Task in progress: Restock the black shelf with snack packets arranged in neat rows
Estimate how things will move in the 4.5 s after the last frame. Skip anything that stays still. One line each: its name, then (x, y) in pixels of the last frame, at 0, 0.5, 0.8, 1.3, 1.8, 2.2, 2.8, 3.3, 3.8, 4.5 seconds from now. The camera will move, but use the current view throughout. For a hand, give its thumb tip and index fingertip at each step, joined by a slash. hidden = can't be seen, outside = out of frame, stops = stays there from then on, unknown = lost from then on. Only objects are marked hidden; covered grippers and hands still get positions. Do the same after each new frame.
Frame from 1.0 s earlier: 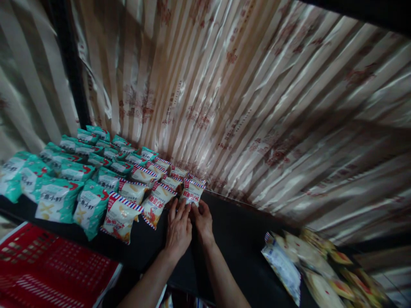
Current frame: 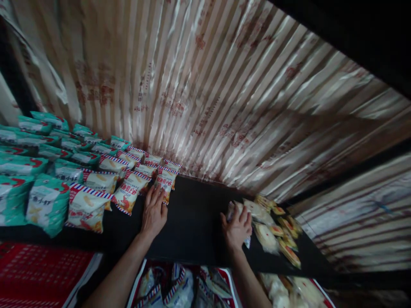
white and orange snack packet with striped edges: (238, 222) (232, 218) (203, 222) (171, 214) (170, 201) (161, 190) (162, 189) (159, 192) stops
left hand: (162, 204)/(166, 190) (160, 214)/(163, 200) (156, 218)/(161, 205) (157, 215)/(162, 208) (151, 210)/(154, 201) (147, 213)/(153, 201) (148, 212)/(155, 198) (151, 215)/(158, 204) outside/(182, 305) outside
right hand: (223, 212)/(234, 205) (234, 227)/(237, 215) (208, 234)/(209, 216) (178, 216)/(177, 206) (168, 208)/(169, 205) (158, 201)/(162, 194) (161, 196)/(166, 188) (171, 208)/(178, 198) outside outside

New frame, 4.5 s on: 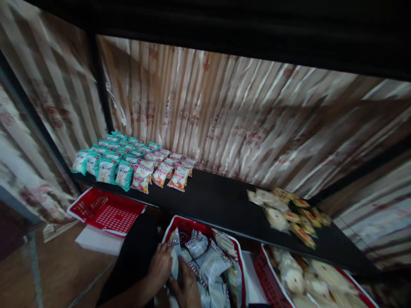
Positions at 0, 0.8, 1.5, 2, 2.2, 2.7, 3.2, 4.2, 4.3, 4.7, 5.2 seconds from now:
white and orange snack packet with striped edges: (175, 259) (186, 267) (184, 235) (179, 213) (179, 203) (178, 184) stops
left hand: (168, 261)/(173, 249) (188, 256)/(192, 251) (179, 228)/(178, 218) (173, 219)/(172, 207) (171, 209)/(170, 197) (169, 198)/(169, 185) (169, 202)/(171, 187) (178, 243)/(187, 236) (187, 270)/(196, 259) (200, 296)/(204, 263) (197, 296)/(198, 257)
right hand: (173, 280)/(176, 260) (180, 275)/(187, 259) (187, 240)/(186, 231) (177, 217)/(180, 211) (177, 207)/(179, 202) (178, 189)/(183, 185) (177, 187)/(183, 183) (210, 250)/(213, 243) (217, 260)/(224, 255) (213, 270)/(216, 261) (209, 273)/(209, 264)

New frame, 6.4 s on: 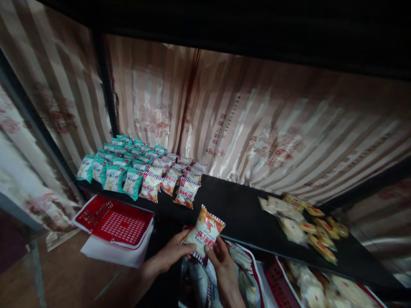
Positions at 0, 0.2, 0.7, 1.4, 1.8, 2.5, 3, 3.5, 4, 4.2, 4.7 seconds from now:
white and orange snack packet with striped edges: (204, 233) (196, 223) (189, 215) (189, 199) (189, 198) (190, 206) (184, 210) (186, 210) stops
left hand: (197, 249)/(201, 236) (186, 236)/(188, 223) (178, 228)/(178, 214) (179, 219)/(181, 204) (179, 217)/(182, 203) (176, 212)/(170, 203) (173, 208)/(175, 200) (178, 205)/(183, 194) (155, 194)/(144, 184) stops
right hand: (209, 246)/(213, 235) (198, 233)/(203, 222) (190, 225)/(198, 214) (189, 208)/(196, 201) (188, 209)/(196, 202) (189, 214)/(192, 211) (192, 219)/(194, 214) (189, 220)/(193, 212) (189, 217)/(194, 214) (189, 217)/(194, 214) (186, 218)/(192, 215)

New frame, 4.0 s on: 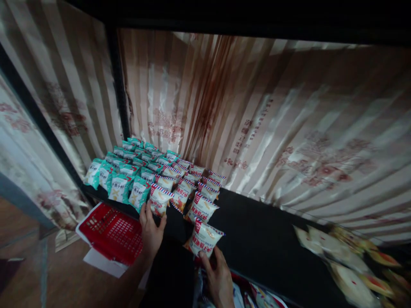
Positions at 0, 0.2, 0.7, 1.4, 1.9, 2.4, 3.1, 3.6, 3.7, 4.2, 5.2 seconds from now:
white and orange snack packet with striped edges: (204, 240) (204, 240) (201, 238) (201, 237) (200, 235) (196, 231) (179, 210) (180, 205) (180, 205) (179, 206) (179, 202)
left hand: (163, 214)/(151, 201) (163, 211)/(151, 198) (159, 211)/(150, 198) (159, 211)/(150, 197) (159, 211)/(150, 198) (155, 210)/(156, 199) (156, 210)/(156, 200) (157, 211)/(156, 199) (157, 211)/(156, 199) (155, 213)/(153, 199) (161, 230)/(171, 220)
right hand: (203, 251)/(208, 244) (203, 251)/(208, 244) (199, 251)/(205, 245) (198, 249)/(205, 245) (199, 246)/(204, 243) (188, 241)/(195, 240) (176, 215)/(186, 215) (176, 215)/(185, 213) (175, 216)/(185, 213) (174, 220)/(184, 212) (178, 216)/(184, 210)

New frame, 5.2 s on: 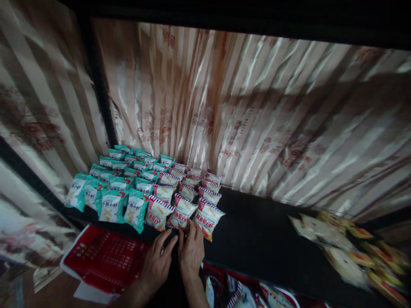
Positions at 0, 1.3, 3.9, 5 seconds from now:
white and orange snack packet with striped edges: hidden hidden outside (194, 272)
left hand: (166, 250)/(176, 236) (177, 235)/(181, 220) outside (178, 246)/(175, 236)
right hand: (183, 230)/(188, 221) (185, 233)/(186, 218) outside/(268, 307) (211, 287)/(199, 273)

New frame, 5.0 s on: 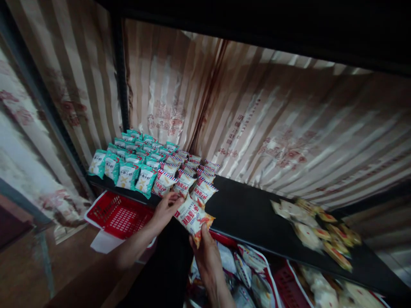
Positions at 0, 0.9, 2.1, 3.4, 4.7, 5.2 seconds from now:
white and orange snack packet with striped edges: (193, 217) (190, 198) (188, 193) (184, 192) stops
left hand: (182, 199)/(180, 196) (175, 218)/(179, 202) (173, 210)/(180, 197) (172, 213)/(183, 205) (206, 218)/(216, 206) (204, 211)/(211, 200)
right hand: (204, 224)/(195, 221) (189, 201)/(194, 197) (188, 194)/(194, 193) (203, 204)/(212, 201) (226, 189)/(219, 185) (222, 176)/(211, 176)

